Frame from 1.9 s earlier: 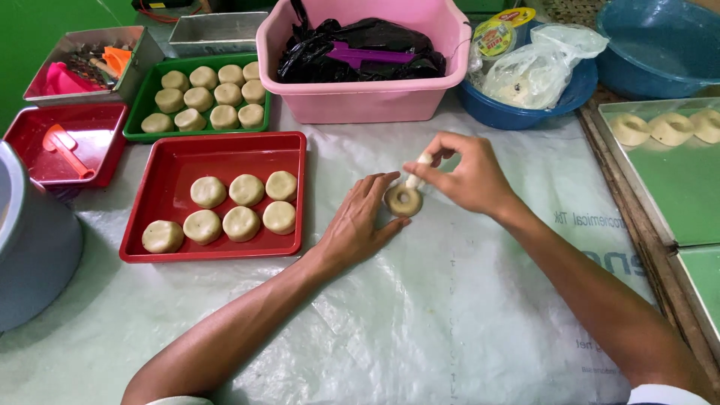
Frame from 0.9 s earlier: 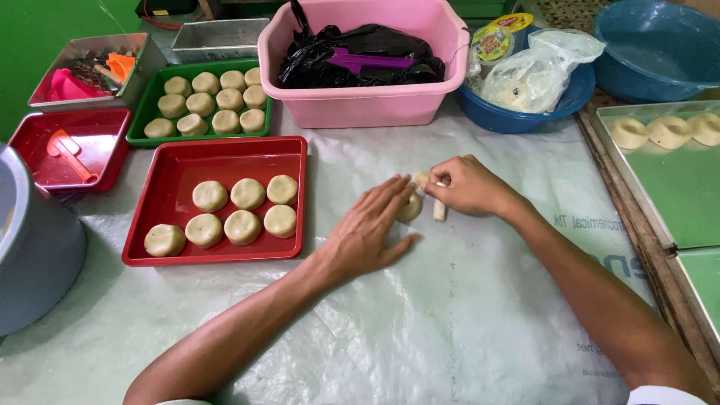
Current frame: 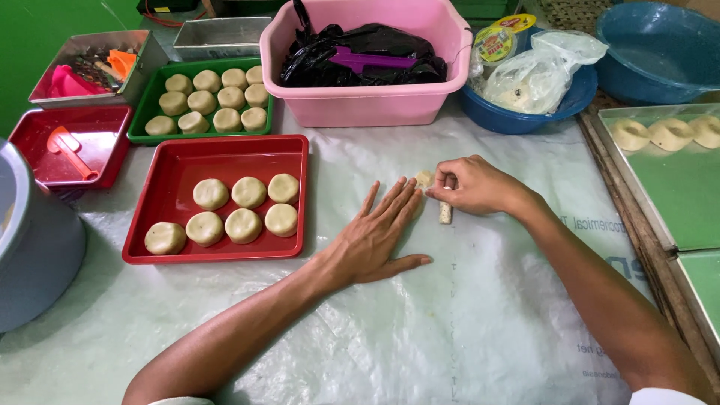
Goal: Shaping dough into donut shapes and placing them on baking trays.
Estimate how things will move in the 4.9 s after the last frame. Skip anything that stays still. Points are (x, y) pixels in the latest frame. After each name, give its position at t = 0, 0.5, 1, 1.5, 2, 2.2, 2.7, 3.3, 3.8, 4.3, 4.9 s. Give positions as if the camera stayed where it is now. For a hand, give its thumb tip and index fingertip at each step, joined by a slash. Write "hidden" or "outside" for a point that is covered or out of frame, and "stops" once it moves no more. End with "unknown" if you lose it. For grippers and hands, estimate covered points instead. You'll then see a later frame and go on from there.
ring-shaped piece of dough: (411, 205) (413, 205) (404, 203) (404, 205) (459, 144) (574, 108) (677, 162) (657, 171) (651, 180) stops
left hand: (427, 263)/(420, 192) (429, 260)/(416, 190) (401, 209)/(391, 193) (396, 208)/(386, 175) (445, 150)/(432, 122) (522, 201)/(517, 164) (659, 310)/(675, 271) (655, 304)/(679, 260) (641, 303)/(660, 260) (534, 315)/(542, 288) (364, 247)/(359, 235)
right hand: (435, 195)/(447, 198) (436, 192)/(446, 197) (411, 195)/(407, 187) (406, 205)/(406, 188) (474, 134)/(465, 124) (602, 100)/(586, 87) (705, 151)/(700, 148) (695, 153)/(683, 155) (694, 167)/(693, 152) (699, 136)/(701, 127) (352, 192)/(344, 183)

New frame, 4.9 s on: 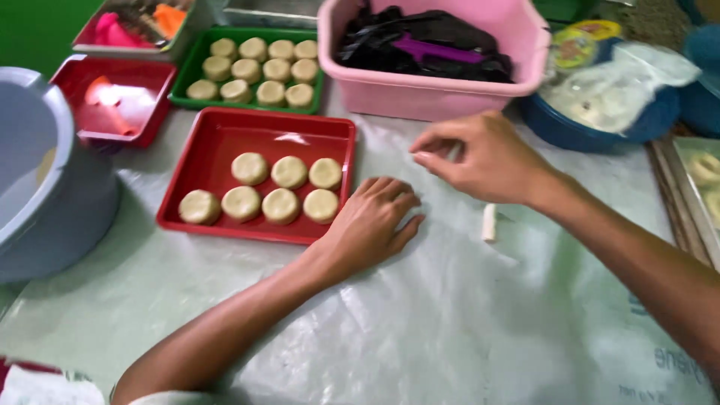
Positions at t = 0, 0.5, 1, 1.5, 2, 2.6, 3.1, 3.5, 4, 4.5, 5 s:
small white cylindrical hole cutter: (489, 223) (489, 223) (489, 223) (489, 223) (489, 223) (489, 223) (489, 223) (481, 194) (479, 193) (456, 184) (460, 186)
round piece of dough: (250, 169) (257, 172) (266, 168) (264, 164) (423, 163) (445, 186) (451, 199) (445, 199) stops
left hand: (419, 220)/(414, 207) (402, 218)/(398, 178) (400, 218)/(398, 183) (395, 219)/(394, 189) (417, 207)/(413, 179) (453, 182)/(449, 168) (456, 220)/(460, 177) (459, 221)/(448, 185) stops
right hand: (423, 160)/(415, 150) (251, 188)/(247, 163) (253, 181)/(249, 149) (260, 170)/(251, 150) (438, 159)/(438, 134) (488, 173)/(490, 165) (481, 199)/(486, 187) (490, 178)/(491, 169) (483, 192)/(482, 171) (458, 188)/(458, 166) (463, 189)/(464, 171)

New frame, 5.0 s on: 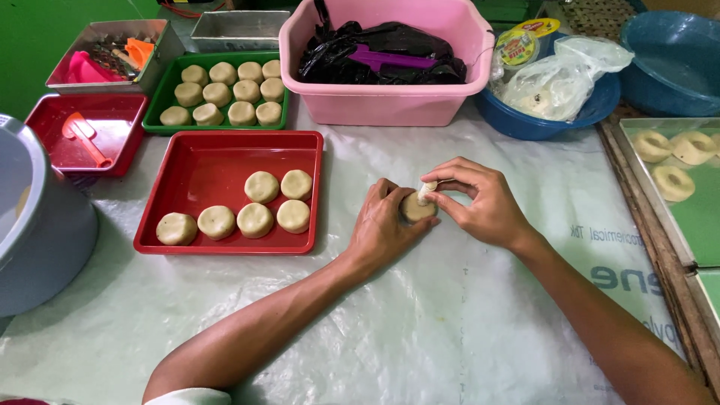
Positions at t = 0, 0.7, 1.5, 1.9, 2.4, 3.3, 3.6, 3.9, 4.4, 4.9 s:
right hand: (426, 197)/(425, 179) (425, 195)/(419, 181) (420, 203)/(421, 189) (422, 199)/(422, 185) (417, 208)/(416, 193) (417, 208)/(417, 194) (413, 211)/(422, 195) (417, 211)/(420, 197) (417, 210)/(416, 196) (412, 212)/(419, 195)

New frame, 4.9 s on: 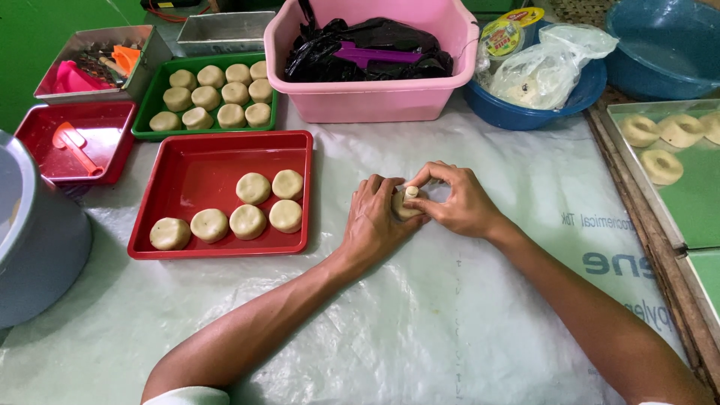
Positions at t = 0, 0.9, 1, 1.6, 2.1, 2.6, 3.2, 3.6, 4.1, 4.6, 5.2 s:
small white cylindrical hole cutter: (411, 195) (410, 194) (410, 195) (410, 195) (411, 196) (443, 165) (442, 190) (448, 204) (440, 218) stops
left hand: (425, 221)/(404, 183) (422, 221)/(402, 180) (421, 221)/(401, 180) (419, 220)/(401, 179) (420, 222)/(402, 179) (427, 223)/(407, 198) (423, 221)/(408, 207) (420, 209)/(401, 193) (401, 194)/(399, 201) (408, 202)/(397, 190) (413, 191)/(398, 170)
right hand: (403, 206)/(409, 189) (400, 209)/(412, 190) (400, 210)/(415, 192) (398, 209)/(413, 191) (399, 209)/(413, 194) (432, 163)/(441, 154) (433, 186)/(432, 180) (436, 190)/(433, 192) (431, 194)/(428, 196) (426, 201)/(424, 193) (424, 193)/(421, 182)

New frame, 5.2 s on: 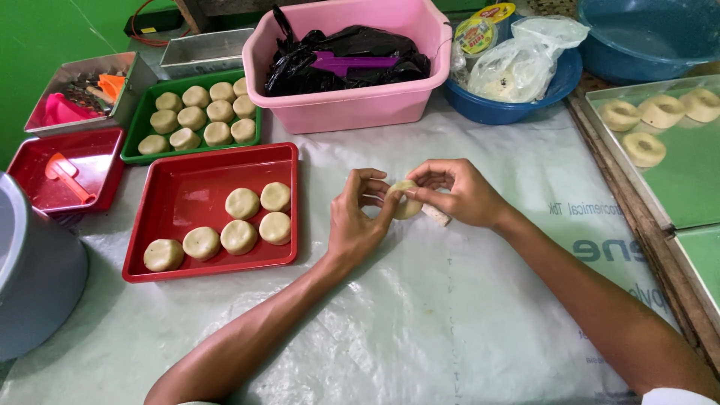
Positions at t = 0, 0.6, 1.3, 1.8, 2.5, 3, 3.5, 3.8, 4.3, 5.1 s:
round piece of dough: (404, 199) (500, 95) (677, 145) (671, 153) stops
round piece of dough: (242, 204) (242, 204) (242, 204) (242, 204) (242, 204) (242, 204) (242, 204) (228, 220) (231, 218) (236, 215)
left hand: (398, 194)/(382, 174) (493, 185)/(491, 177) outside outside (682, 338)/(699, 289) (461, 303)/(470, 268) (334, 254)/(323, 235) (339, 250)/(317, 255) (345, 254)/(323, 217) (343, 252)/(326, 212)
right hand: (410, 195)/(406, 184) (532, 77)/(521, 59) outside/(719, 122) (706, 137)/(708, 134) outside (565, 116)/(564, 111) (291, 197)/(285, 195) (198, 240)/(192, 225) (202, 239)/(206, 222) (218, 234)/(213, 217)

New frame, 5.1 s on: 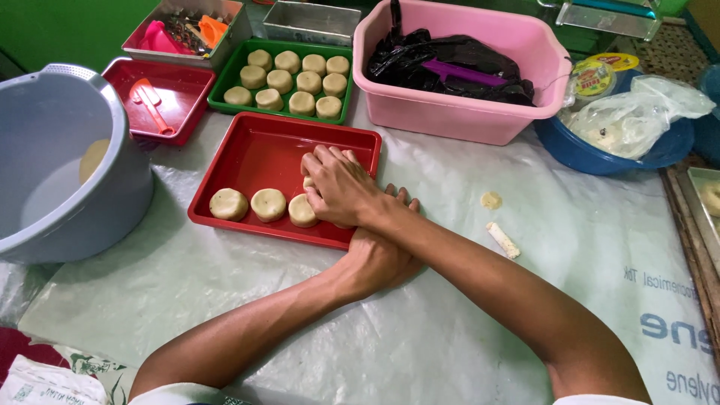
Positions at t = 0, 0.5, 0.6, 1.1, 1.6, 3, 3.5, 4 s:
small white cylindrical hole cutter: (503, 240) (503, 240) (503, 240) (503, 240) (508, 237) (474, 200) stops
round piece of dough: (314, 178) (387, 169) (434, 175) (465, 195) (461, 213) stops
left hand: (429, 245)/(426, 200) (442, 236)/(427, 184) (447, 234)/(430, 174) (481, 187)/(471, 188) (480, 214)/(477, 194) (483, 235)/(471, 202) stops
right hand: (310, 191)/(310, 174) (400, 165)/(399, 143) (449, 168)/(450, 149) (497, 190)/(494, 176) (507, 237)/(516, 216) (489, 201)/(482, 183) (482, 206)/(479, 191) (477, 213)/(481, 196)

